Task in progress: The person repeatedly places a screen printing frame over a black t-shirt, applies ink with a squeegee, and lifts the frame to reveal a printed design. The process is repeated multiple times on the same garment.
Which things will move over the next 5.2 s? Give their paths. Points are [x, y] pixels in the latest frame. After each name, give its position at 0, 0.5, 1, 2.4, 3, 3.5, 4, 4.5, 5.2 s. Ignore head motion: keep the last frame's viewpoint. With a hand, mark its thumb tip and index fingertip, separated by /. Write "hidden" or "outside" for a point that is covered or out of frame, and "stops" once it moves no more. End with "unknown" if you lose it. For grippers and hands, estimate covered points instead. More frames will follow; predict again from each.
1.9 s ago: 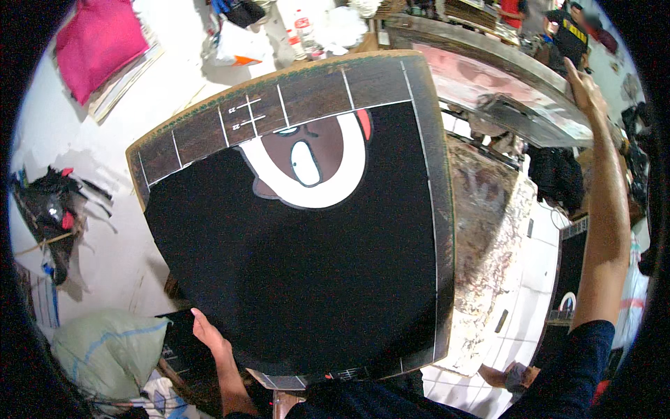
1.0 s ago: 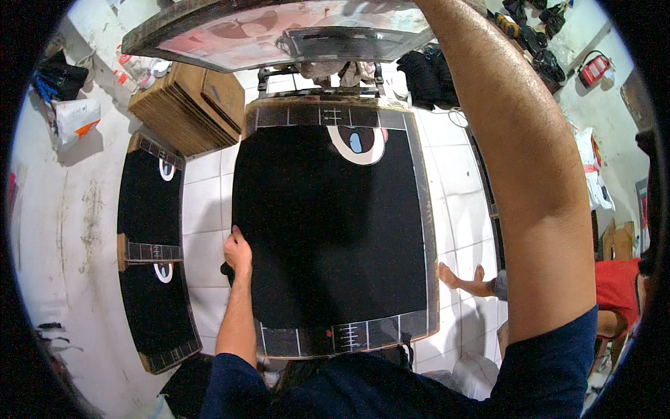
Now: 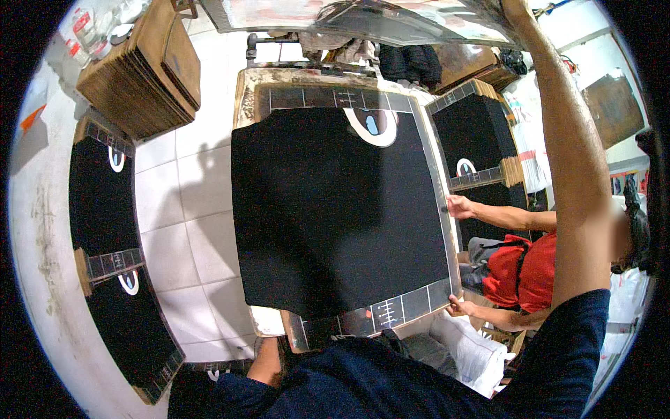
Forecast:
wooden screen printing frame: [356, 18] [364, 16] [374, 21] [348, 19] [299, 19] [318, 8] [355, 144] [310, 159] [312, 157]
wooden squeegee: hidden hidden hidden hidden hidden hidden [398, 71] [344, 83] [361, 130]
board with black t-shirt: hidden hidden [184, 294] [331, 225] [329, 214] [330, 206] [342, 249] stops
left hand: [269, 302]/[271, 307] [253, 314]/[255, 318] [165, 383]/[160, 383] [255, 313]/[238, 319] [249, 305]/[227, 309] [247, 295]/[218, 290] [173, 200]/[187, 191] [224, 244]/[204, 246] [232, 243]/[210, 245]
right hand: outside outside outside outside outside outside [407, 169]/[413, 159] [357, 90]/[365, 62] [362, 137]/[363, 124]

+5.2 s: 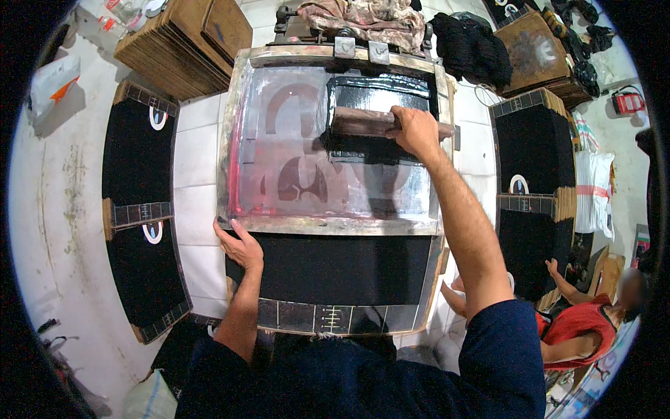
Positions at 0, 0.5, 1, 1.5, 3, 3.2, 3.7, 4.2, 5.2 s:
wooden screen printing frame: [335, 145] [334, 146] [333, 147] [336, 147] [337, 146] [337, 146] [331, 147] [317, 78] outside
wooden squeegee: [389, 125] [390, 90] [389, 87] [392, 129] [400, 131] [400, 131] [403, 27] stops
left hand: [233, 221]/[215, 219] [233, 226]/[214, 224] [230, 226]/[213, 223] [230, 225]/[213, 222] [246, 230]/[211, 213] [246, 233]/[212, 214] [246, 232]/[202, 212] [184, 197]/[173, 187] [279, 307]/[274, 307]
right hand: [392, 132]/[394, 118] [390, 102]/[393, 88] [396, 97]/[394, 82] [397, 132]/[395, 117] [404, 136]/[398, 121] [398, 137]/[396, 121] [396, 95]/[403, 75] [476, 61]/[488, 58] outside

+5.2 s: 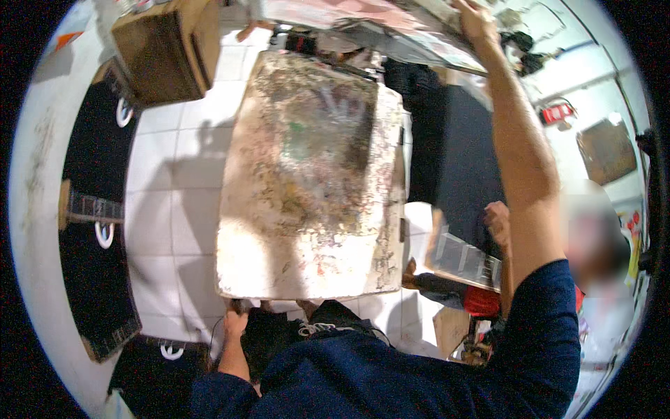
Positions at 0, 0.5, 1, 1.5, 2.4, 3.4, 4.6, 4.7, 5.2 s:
wooden screen printing frame: [372, 26] [379, 23] [360, 20] [363, 13] [371, 21] [359, 88] [304, 144] stops
wooden squeegee: [380, 47] [380, 47] [380, 47] [380, 47] [380, 47] [380, 47] [363, 80] [364, 85] [365, 76]
board with black t-shirt: hidden [228, 224] [120, 229] [93, 269] [307, 193] [333, 198] stops
left hand: [243, 311]/[236, 314] [230, 307]/[225, 302] [88, 326]/[91, 335] unknown
right hand: [456, 3]/[457, 7] [464, 4]/[464, 6] outside outside outside/[455, 3] [409, 106]/[425, 91] [352, 95]/[354, 84] [353, 101]/[355, 90] [356, 91]/[357, 81]

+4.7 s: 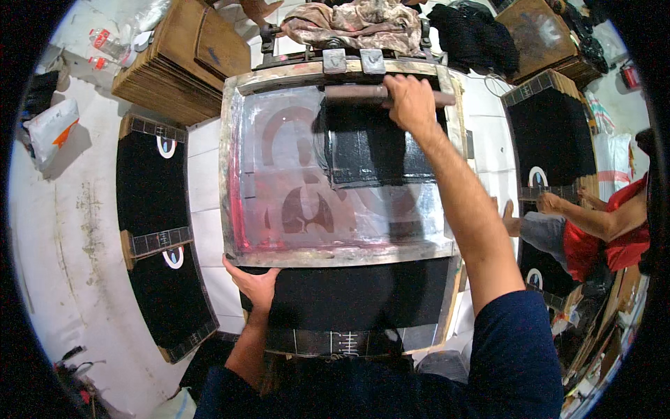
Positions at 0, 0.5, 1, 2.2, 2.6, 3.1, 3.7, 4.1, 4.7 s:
wooden screen printing frame: [340, 168] [342, 168] [342, 168] [339, 170] [344, 182] [329, 19] outside outside outside
wooden squeegee: [387, 95] [386, 84] [396, 170] [384, 74] [393, 80] stops
board with black t-shirt: hidden hidden hidden hidden hidden hidden [276, 255] [281, 228] [163, 298]
left hand: [279, 262]/[224, 255] [281, 263]/[224, 255] [282, 259]/[225, 254] [267, 265]/[222, 253] [259, 267]/[188, 249] [276, 299]/[279, 296] [293, 317]/[287, 307] [292, 319]/[284, 310] [150, 342]/[152, 342]
right hand: [391, 105]/[389, 90] [390, 90]/[389, 77] [405, 166]/[399, 155] [388, 80]/[384, 51] [390, 249]/[405, 227] outside unknown

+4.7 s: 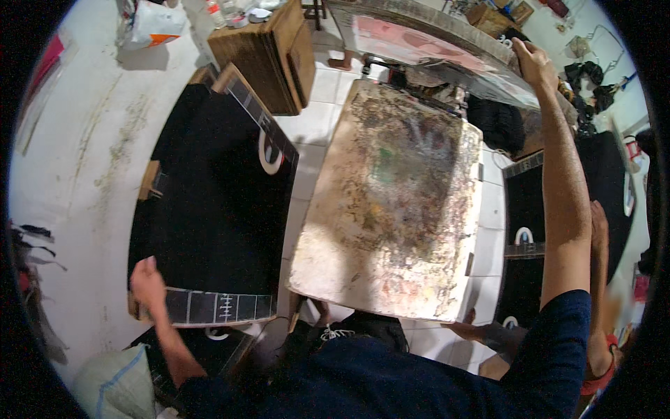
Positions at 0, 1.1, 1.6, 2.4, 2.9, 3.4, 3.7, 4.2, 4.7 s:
wooden screen printing frame: [445, 54] [439, 54] [431, 47] [441, 124] [392, 167] [391, 170] [392, 167] [389, 171] [394, 168]
wooden squeegee: [459, 107] [459, 107] [459, 107] [459, 107] [435, 115] [437, 115] [440, 132] [442, 112] [451, 152]
board with black t-shirt: [215, 204] [386, 219] [391, 209] [412, 219] stops
left hand: [149, 258]/[148, 262] [296, 266]/[277, 258] [301, 256]/[278, 242] [296, 139]/[312, 126] [294, 199]/[275, 202] [299, 203]/[279, 200] [301, 203]/[279, 202] [298, 206]/[278, 204] [309, 202]/[279, 200]
right hand: [512, 40]/[521, 41] [515, 46]/[519, 52] [515, 27]/[516, 36] [482, 134]/[485, 135] [443, 125]/[455, 105] [440, 120]/[442, 108] [440, 140]/[442, 129] [443, 123]/[443, 112] [444, 175]/[443, 168]

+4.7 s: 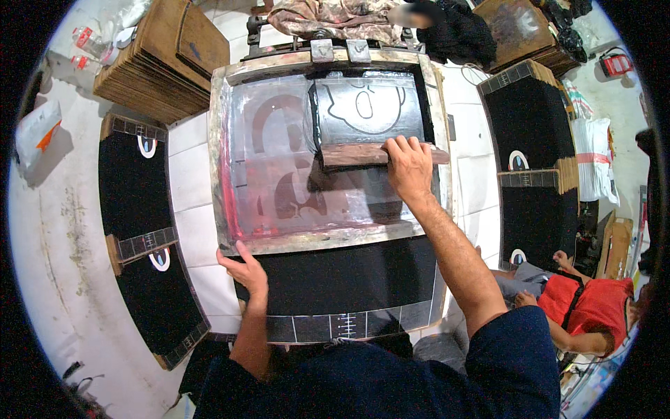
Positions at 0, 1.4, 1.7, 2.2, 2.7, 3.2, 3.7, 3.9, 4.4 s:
wooden screen printing frame: [330, 152] [330, 153] [339, 157] outside outside outside outside outside [280, 3]
wooden squeegee: [383, 156] [420, 76] [420, 76] hidden hidden hidden hidden hidden hidden
board with black t-shirt: hidden hidden hidden hidden [261, 224] [164, 280] [149, 278] [212, 244] [335, 220]
left hand: [242, 242]/[215, 247] [262, 255]/[201, 233] [207, 248]/[144, 220] [283, 297]/[283, 296] [274, 302]/[271, 300] [152, 356]/[158, 358] [148, 400]/[151, 394] [173, 344]/[184, 348] [260, 295]/[249, 292]
right hand: [393, 155]/[389, 149] [383, 147]/[392, 123] [403, 186]/[423, 161] outside outside unknown

